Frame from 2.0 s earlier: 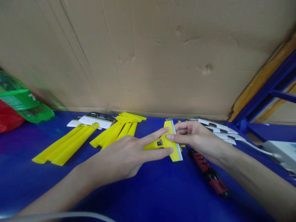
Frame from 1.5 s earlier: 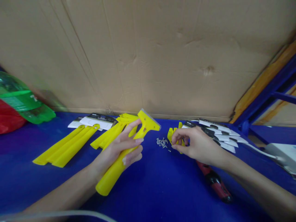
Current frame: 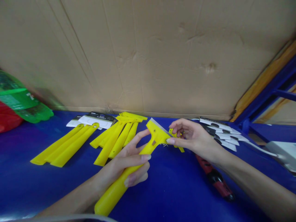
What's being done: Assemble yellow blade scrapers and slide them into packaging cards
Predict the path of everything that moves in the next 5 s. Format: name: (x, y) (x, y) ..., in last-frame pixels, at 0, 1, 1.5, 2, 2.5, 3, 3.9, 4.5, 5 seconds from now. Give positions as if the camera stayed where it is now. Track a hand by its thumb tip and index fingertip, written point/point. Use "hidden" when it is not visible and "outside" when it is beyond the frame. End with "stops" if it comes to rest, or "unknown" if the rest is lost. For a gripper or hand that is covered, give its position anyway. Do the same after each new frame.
yellow blade scraper: (131, 168) (130, 164) (136, 170) (138, 175) (137, 176) (138, 175) (140, 176) (137, 172) (137, 168)
red and black screwdriver: (208, 170) (208, 170) (208, 170) (208, 170) (208, 170) (208, 170) (208, 170) (211, 170) (222, 159)
small silver screw: (166, 140) (158, 136) (164, 142) (168, 148) (169, 149) (172, 149) (176, 151) (170, 143) (167, 139)
small silver screw: hidden hidden (172, 138) (162, 140) (161, 140) (162, 140) (165, 142) (159, 133) (157, 131)
left hand: (151, 155)/(155, 132) (149, 148)/(149, 129) (157, 155)/(157, 133) (160, 165)/(163, 138) (161, 165)/(163, 138) (161, 165)/(163, 139) (163, 165)/(165, 139) (158, 157)/(159, 134) (158, 153)/(156, 132)
right hand: (167, 137)/(170, 128) (178, 153)/(170, 154) (171, 141)/(173, 137) (159, 144)/(163, 137) (161, 141)/(164, 138) (159, 142)/(165, 136) (162, 145)/(164, 131) (203, 161)/(209, 159) (211, 161)/(204, 150)

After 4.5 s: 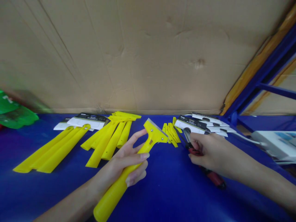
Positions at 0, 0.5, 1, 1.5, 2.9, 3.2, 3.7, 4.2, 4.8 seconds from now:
yellow blade scraper: (129, 170) (130, 166) (129, 167) (129, 168) (132, 167) (133, 167) (133, 162) (132, 166) (132, 166)
red and black screwdriver: (202, 162) (211, 150) (204, 155) (204, 154) (202, 138) (201, 138) (199, 135) (200, 141) (203, 140)
small silver screw: (162, 139) (160, 135) (160, 136) (160, 136) (156, 133) (156, 132) (156, 128) (154, 132) (153, 133)
small silver screw: (152, 130) (149, 128) (149, 129) (149, 129) (147, 127) (148, 127) (149, 124) (148, 126) (147, 128)
left hand: (151, 153)/(152, 131) (151, 150)/(149, 130) (149, 151)/(149, 130) (151, 151)/(149, 130) (152, 148)/(144, 129) (152, 147)/(145, 129) (152, 143)/(145, 126) (152, 148)/(145, 128) (151, 149)/(144, 127)
right hand: (195, 154)/(201, 152) (202, 154)/(196, 143) (201, 157)/(192, 148) (198, 157)/(189, 147) (207, 137)/(205, 130) (208, 132)/(203, 130) (207, 141)/(204, 128) (212, 137)/(207, 131) (211, 141)/(212, 127)

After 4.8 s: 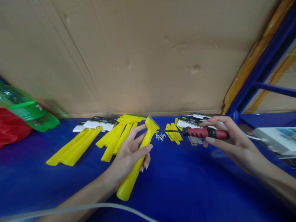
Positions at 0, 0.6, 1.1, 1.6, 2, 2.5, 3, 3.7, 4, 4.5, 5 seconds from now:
right hand: (206, 135)/(208, 124) (206, 133)/(205, 128) (205, 129)/(204, 128) (206, 128)/(206, 124) (207, 129)/(206, 122) (206, 126)/(205, 124) (210, 121)/(206, 123) (209, 129)/(206, 116) (211, 122)/(203, 122) (208, 124)/(201, 121) (207, 125)/(203, 130)

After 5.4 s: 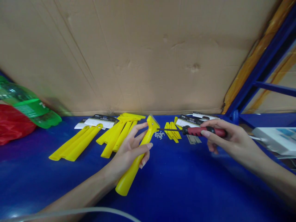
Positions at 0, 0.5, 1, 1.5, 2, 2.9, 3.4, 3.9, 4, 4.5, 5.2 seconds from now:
yellow blade scraper: (138, 155) (139, 155) (139, 156) (139, 161) (141, 164) (143, 161) (143, 161) (142, 160) (142, 160) (142, 159) (140, 158)
red and black screwdriver: (196, 131) (196, 134) (196, 134) (204, 131) (201, 134) (202, 132) (200, 133) (199, 130) (199, 129) (198, 130) (198, 131)
small silver screw: (157, 129) (158, 130) (159, 132) (163, 136) (163, 138) hidden hidden hidden hidden hidden hidden
small silver screw: (152, 124) (153, 124) (154, 126) (155, 129) (157, 131) (157, 128) (156, 128) stops
left hand: (155, 142)/(150, 126) (155, 143)/(151, 127) (155, 144)/(151, 127) (157, 147)/(154, 130) (158, 149)/(155, 132) (159, 145)/(153, 129) (158, 145)/(153, 130) (160, 146)/(154, 131) (160, 145)/(153, 130) (158, 144)/(153, 130) (158, 144)/(152, 127)
right hand: (200, 130)/(200, 129) (200, 139)/(196, 129) (201, 132)/(195, 131) (210, 128)/(209, 127) (207, 131)/(206, 129) (217, 122)/(213, 127) (211, 126)/(205, 126) (213, 129)/(209, 123) (209, 133)/(209, 125) (211, 130)/(207, 128) (210, 129)/(208, 123)

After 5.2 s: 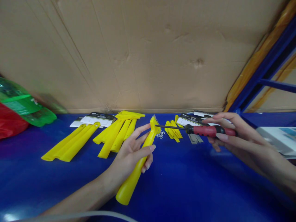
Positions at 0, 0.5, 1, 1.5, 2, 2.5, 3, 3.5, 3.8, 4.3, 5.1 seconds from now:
left hand: (159, 145)/(152, 126) (159, 145)/(152, 125) (157, 143)/(151, 124) (157, 144)/(151, 123) (159, 145)/(153, 122) (157, 144)/(151, 120) (156, 143)/(150, 119) (158, 146)/(153, 122) (158, 144)/(151, 122) (159, 145)/(151, 122) (159, 145)/(152, 127)
right hand: (216, 129)/(212, 122) (219, 128)/(216, 122) (215, 130)/(213, 126) (213, 130)/(210, 129) (216, 127)/(210, 126) (213, 133)/(208, 130) (214, 133)/(208, 131) (218, 126)/(211, 128) (213, 132)/(209, 126) (209, 137)/(205, 127) (204, 144)/(199, 132)

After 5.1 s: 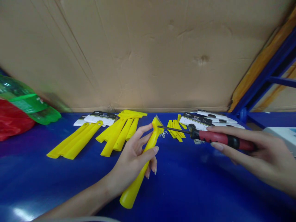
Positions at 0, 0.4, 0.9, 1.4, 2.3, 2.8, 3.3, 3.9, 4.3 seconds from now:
yellow blade scraper: (143, 160) (141, 160) (140, 158) (141, 159) (147, 146) (140, 116) (155, 122) (155, 126) (159, 130)
red and black screwdriver: (208, 136) (207, 136) (206, 138) (199, 146) (195, 150) stops
black and white packaging card: (196, 120) (196, 120) (196, 120) (196, 120) (199, 120) (189, 135) (174, 141) (174, 141) (172, 139)
left hand: (162, 144)/(155, 126) (161, 143)/(152, 121) (156, 137)/(147, 122) (158, 138)/(150, 123) (158, 124)/(153, 116) (136, 106)/(138, 109) (159, 116)/(154, 115) (155, 116)/(151, 118) (160, 120)/(157, 124)
right hand: (210, 145)/(203, 131) (210, 133)/(202, 135) (206, 132)/(202, 132) (195, 149)/(186, 145) (197, 124)/(194, 112) (193, 143)/(193, 141) (179, 136)/(183, 133) (180, 133)/(186, 137) (179, 133)/(184, 135)

